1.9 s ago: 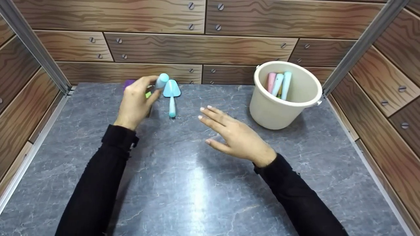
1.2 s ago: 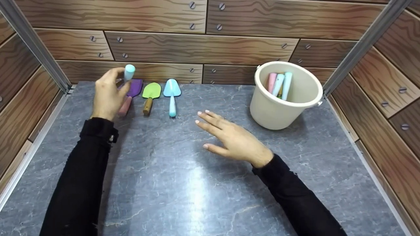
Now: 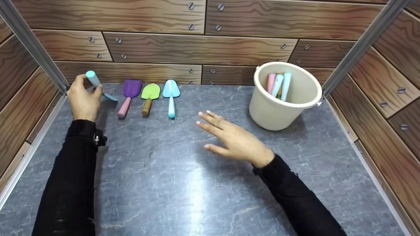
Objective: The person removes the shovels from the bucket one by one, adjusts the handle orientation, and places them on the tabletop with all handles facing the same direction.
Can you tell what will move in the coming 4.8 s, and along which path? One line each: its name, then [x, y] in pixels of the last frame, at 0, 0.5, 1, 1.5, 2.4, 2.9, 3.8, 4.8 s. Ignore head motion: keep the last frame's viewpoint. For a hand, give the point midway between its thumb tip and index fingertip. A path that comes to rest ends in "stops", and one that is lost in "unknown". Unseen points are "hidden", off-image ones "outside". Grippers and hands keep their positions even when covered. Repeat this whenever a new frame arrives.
light blue pointed shovel: [99, 86] [97, 88] [102, 88] [107, 93] [113, 95] stops
left hand: [106, 86] [99, 81] [98, 82] [103, 96] [115, 106] [122, 92] [151, 88] [187, 100]

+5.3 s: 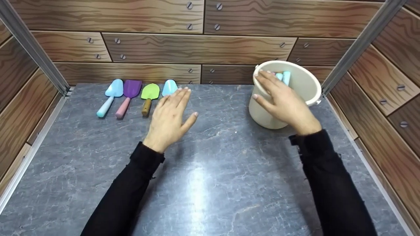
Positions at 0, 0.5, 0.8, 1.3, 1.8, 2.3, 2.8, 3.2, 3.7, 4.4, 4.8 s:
light blue square shovel: [279, 77] [279, 77] [279, 77] [279, 77] [279, 77] [279, 86] [281, 87] [282, 87] [284, 80] [285, 70] [287, 57]
left hand: [200, 105] [212, 113] [218, 118] [226, 127] [230, 133] [230, 133] unknown
right hand: [258, 90] [266, 83] [271, 82] [274, 85] [276, 86] [281, 84] [285, 85] [286, 83] [294, 71] [299, 53] [304, 40]

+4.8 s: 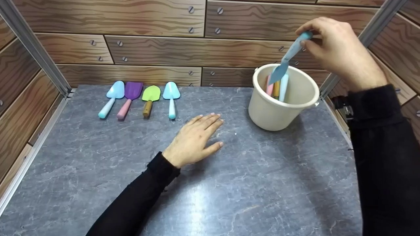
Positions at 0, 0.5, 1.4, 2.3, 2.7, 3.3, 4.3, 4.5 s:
light blue square shovel: [287, 59] [284, 49] [264, 58] [249, 73] [241, 82] [229, 93] [220, 98] [218, 94]
right hand: [302, 44] [302, 37] [284, 50] [266, 71] [257, 83] [246, 95] [236, 103] [235, 104]

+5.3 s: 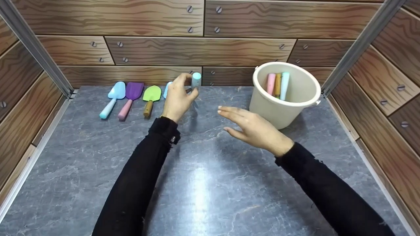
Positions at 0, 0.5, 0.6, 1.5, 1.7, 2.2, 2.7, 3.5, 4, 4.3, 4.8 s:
light blue square shovel: [196, 82] [191, 85] [192, 85] [190, 87] [191, 90] [190, 95] stops
left hand: [202, 88] [199, 91] [200, 90] [202, 88] [203, 92] [205, 105] [202, 115] [207, 109] [210, 110] [215, 113] [225, 122]
right hand: [227, 124] [227, 127] [227, 128] [227, 131] [226, 131] [227, 133] [226, 134] [233, 117] [247, 96] [257, 88] [272, 82]

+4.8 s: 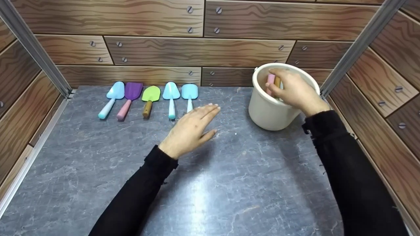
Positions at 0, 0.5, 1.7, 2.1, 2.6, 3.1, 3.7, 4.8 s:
purple shovel with pink handle: [270, 81] [270, 81] [269, 84] [269, 82] [273, 85] [277, 88] [276, 85] [280, 67]
left hand: [224, 123] [231, 131] unknown
right hand: [271, 83] [273, 90] [271, 92] [271, 91] [274, 85] [281, 84] [283, 80] [299, 51]

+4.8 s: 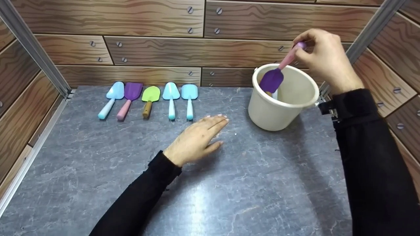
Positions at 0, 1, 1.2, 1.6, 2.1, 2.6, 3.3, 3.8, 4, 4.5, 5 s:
purple shovel with pink handle: [281, 68] [270, 53] [264, 59] [251, 70] [241, 84] [232, 99] [218, 118] [215, 123] [214, 122] [203, 116] [183, 103]
left hand: [232, 133] [230, 132] [229, 131] [227, 128] [225, 124] [223, 121] [222, 122] [225, 126] [224, 125] [213, 119] [189, 110]
right hand: [299, 51] [293, 43] [287, 50] [272, 64] [262, 82] [250, 98] [235, 118] [230, 127] [229, 126] [224, 126] [220, 130]

